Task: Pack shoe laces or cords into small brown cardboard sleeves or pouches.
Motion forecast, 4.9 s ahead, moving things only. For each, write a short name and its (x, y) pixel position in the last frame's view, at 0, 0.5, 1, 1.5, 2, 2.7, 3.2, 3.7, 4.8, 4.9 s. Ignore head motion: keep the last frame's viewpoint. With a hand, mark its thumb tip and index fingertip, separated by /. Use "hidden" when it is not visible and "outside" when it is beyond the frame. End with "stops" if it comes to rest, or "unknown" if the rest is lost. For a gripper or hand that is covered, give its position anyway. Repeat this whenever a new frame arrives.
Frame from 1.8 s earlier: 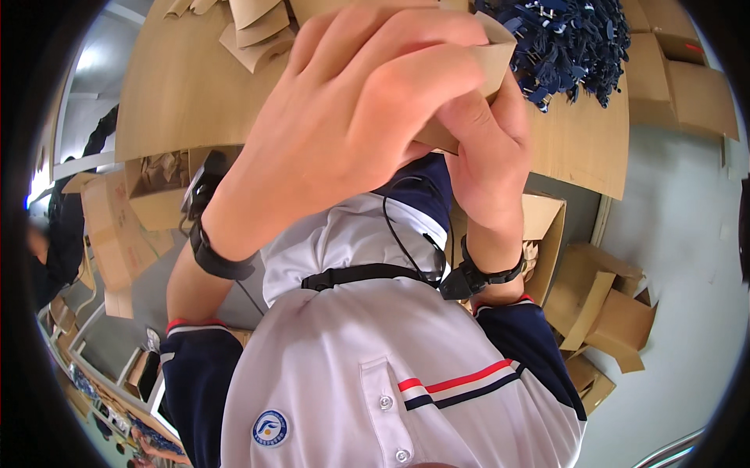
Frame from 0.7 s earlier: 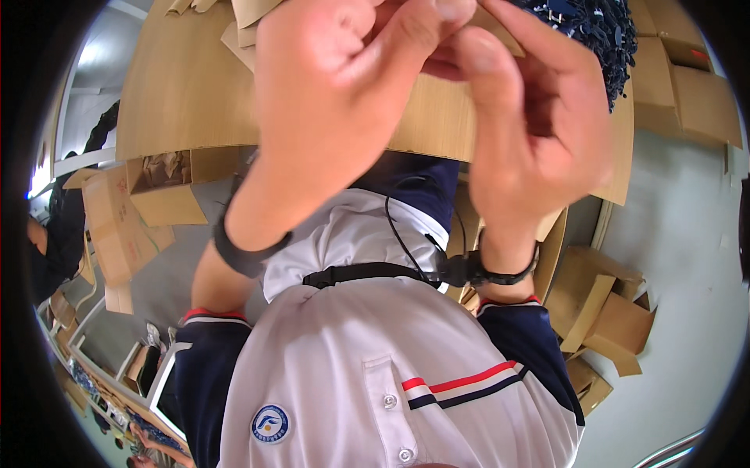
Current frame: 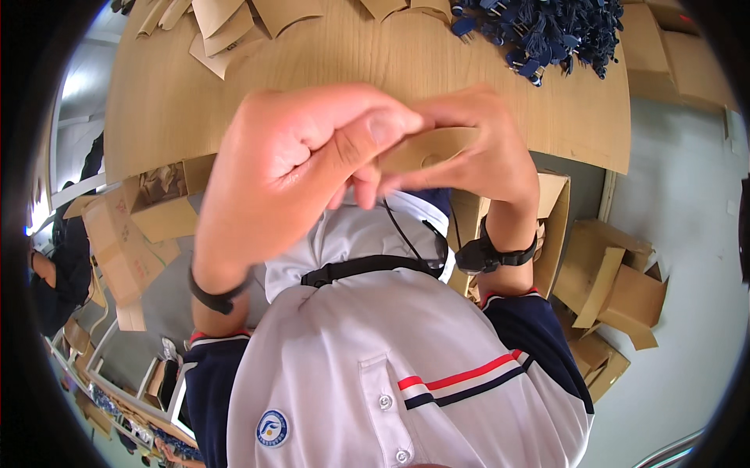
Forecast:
brown cardboard sleeve: (428, 152) (494, 170) (616, 206) hidden hidden hidden hidden hidden hidden hidden
navy coiled earphone cord: hidden hidden hidden (485, 18) outside outside (581, 50) (602, 6) (371, 129) (416, 86)
brown cardboard sleeve: (383, 7) (383, 7) (383, 7) (383, 7) (383, 7) (383, 7) (383, 7) (357, 7) outside outside
left hand: (404, 112)/(416, 122) (429, 207)/(471, 126) (483, 195)/(566, 59) (342, 99)/(330, 29) (337, 87)/(321, 21) outside (485, 43)/(487, 39) (396, 77)/(393, 39) outside unknown
right hand: (401, 170)/(393, 120) (500, 242)/(426, 210) (606, 196)/(624, 185) (563, 138)/(565, 125) (520, 7)/outside (678, 72)/(673, 25) (590, 62)/(603, 42) (606, 12)/outside (378, 119)/(342, 61) (424, 76)/(406, 14)

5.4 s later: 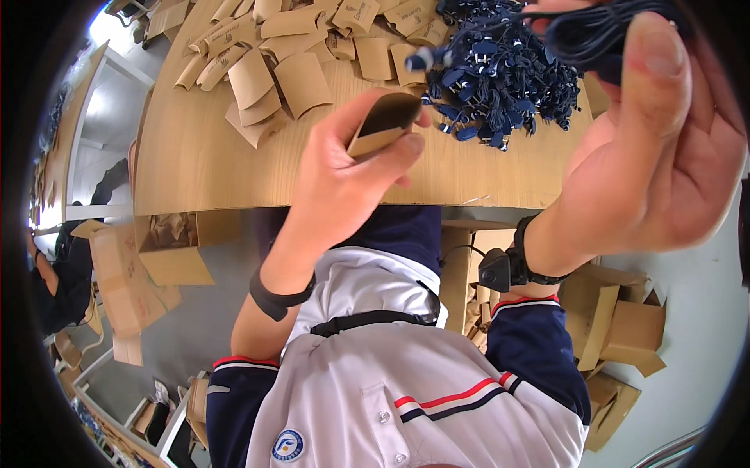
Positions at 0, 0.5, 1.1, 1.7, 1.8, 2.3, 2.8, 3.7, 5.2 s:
navy coiled earphone cord: (595, 35) (418, 104) (346, 131) hidden hidden hidden hidden hidden hidden
brown cardboard sleeve: (384, 126) (380, 150) (358, 153) (374, 183) (373, 178) (380, 53) (416, 93) (420, 143) (402, 105)
left hand: (419, 138)/(423, 118) (428, 166)/(428, 132) (403, 172)/(413, 156) (401, 198)/(407, 183) (402, 198)/(409, 187) (339, 72)/(352, 30) (390, 198)/(406, 182) outside/(376, 23) (413, 119)/(421, 117)
right hand: (648, 51)/outside (450, 102)/(443, 49) (401, 145)/(367, 128) (400, 184)/(393, 164) (401, 182)/(398, 160) (379, 132)/(385, 110) (438, 164)/(417, 46) (348, 161)/(363, 111) (428, 128)/(422, 114)

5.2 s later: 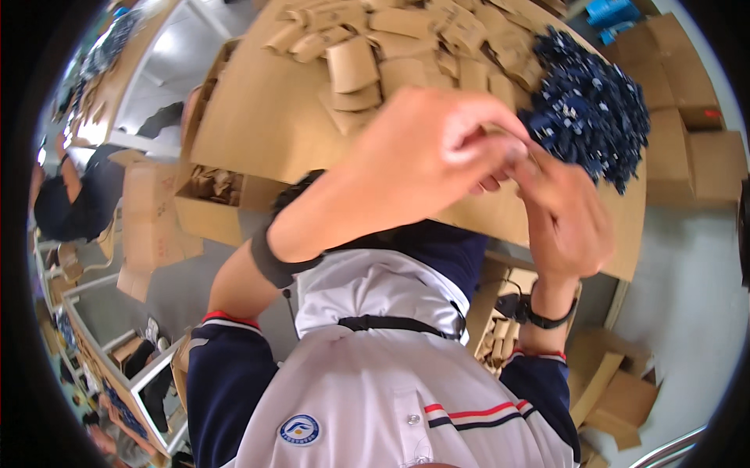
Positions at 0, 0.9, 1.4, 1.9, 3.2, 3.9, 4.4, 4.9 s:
brown cardboard sleeve: (516, 146) (491, 262) (546, 220) (545, 208) hidden hidden hidden hidden
navy coiled earphone cord: hidden hidden hidden hidden (542, 166) (654, 118) (670, 128) (658, 139)
left hand: (515, 159)/(518, 158) (501, 234)/(505, 241) (520, 205)/(527, 178) (537, 205)/(545, 193) (128, 254)/(151, 213) (629, 128)/(616, 104) (628, 97)/(633, 96) (586, 99)/(582, 70)
right hand: (521, 169)/(524, 157) (465, 303)/(457, 264) (564, 195)/(541, 185) (543, 219)/(556, 208) (546, 174)/(547, 165) (694, 136)/(694, 111) (690, 141)/(690, 115) (679, 158)/(675, 138)

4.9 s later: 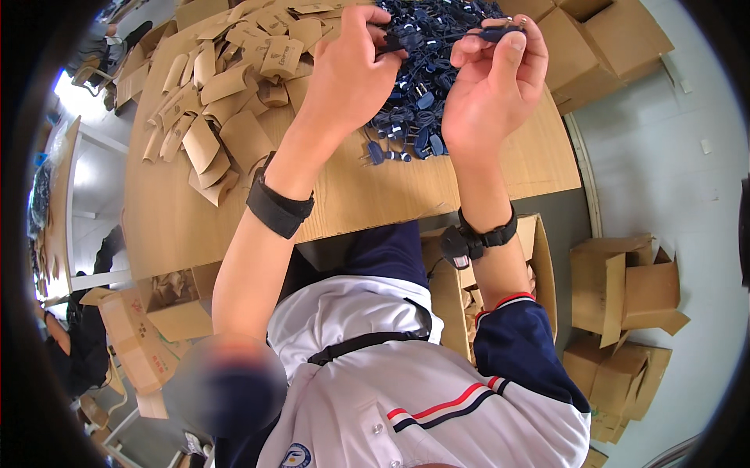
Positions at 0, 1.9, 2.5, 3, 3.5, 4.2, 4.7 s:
navy coiled earphone cord: (492, 34) (374, 152) (363, 177) (381, 144) (385, 152) (325, 101) (327, 63)
left hand: (397, 48)/(384, 25) (336, 102)/(346, 93) (337, 110)/(344, 114) (350, 161)/(372, 115) (364, 173)/(362, 161) (228, 215)/(210, 207) (227, 202)/(221, 172)
right hand: (524, 36)/(508, 19) (379, 178)/(380, 108) (368, 170)/(367, 148) (397, 146)/(406, 114) (376, 167)/(373, 131) (323, 91)/(325, 42) (339, 25)/outside

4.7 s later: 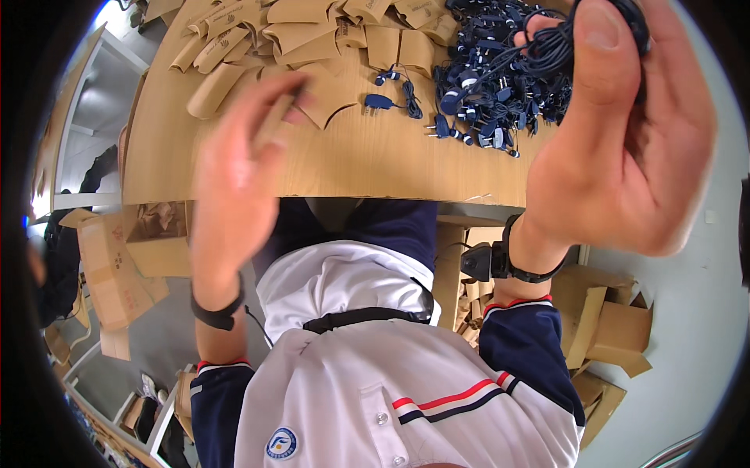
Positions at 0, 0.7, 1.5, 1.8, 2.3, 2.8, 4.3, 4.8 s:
navy coiled earphone cord: (560, 47) (544, 61) (396, 133) (375, 152) hidden hidden hidden hidden
brown cardboard sleeve: (277, 115) (443, 158) (405, 150) (372, 160) (374, 104) (444, 95) (450, 187) (484, 123)
left hand: (286, 128)/(291, 92) (452, 169)/(451, 137) (446, 171)/(445, 162) (404, 180)/(406, 169) (363, 68)/(418, 79) (409, 101)/(414, 77) (448, 185)/(444, 100) (413, 152)/(457, 131)
right hand: (624, 48)/(651, 29) (581, 49)/(608, 20) (441, 148)/(412, 120) (401, 168)/(379, 139) (409, 147)/(419, 110) (452, 105)/(450, 90) (378, 199)/(389, 151) (454, 136)/(455, 87)

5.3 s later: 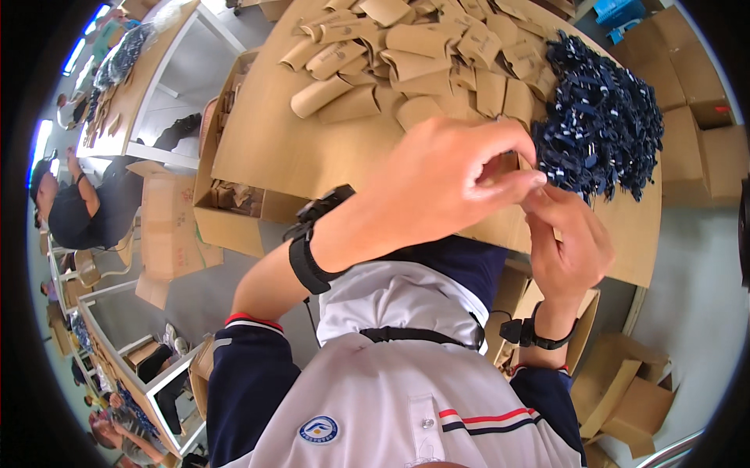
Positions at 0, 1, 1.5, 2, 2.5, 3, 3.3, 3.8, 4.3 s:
brown cardboard sleeve: (521, 167) (532, 248) (544, 271) (627, 298) hidden hidden hidden hidden hidden
navy coiled earphone cord: (504, 146) (504, 146) (504, 146) (504, 146) (504, 146) (490, 129) (553, 197) (551, 236) (504, 211)
left hand: (514, 183)/(527, 157) (512, 238)/(521, 233) (530, 256)/(553, 223) (530, 294)/(577, 180) (430, 182)/(431, 146) (446, 188)/(448, 147) (537, 207)/(540, 168) (525, 260)/(540, 212) (496, 192)/(507, 190)
right hand: (531, 198)/(535, 187) (493, 260)/(499, 226) (557, 315)/(495, 277) (628, 282)/(634, 274) (628, 277)/(633, 271) (492, 132)/(495, 116) (600, 162)/(599, 127) (598, 194)/(606, 162) (561, 217)/(589, 174)

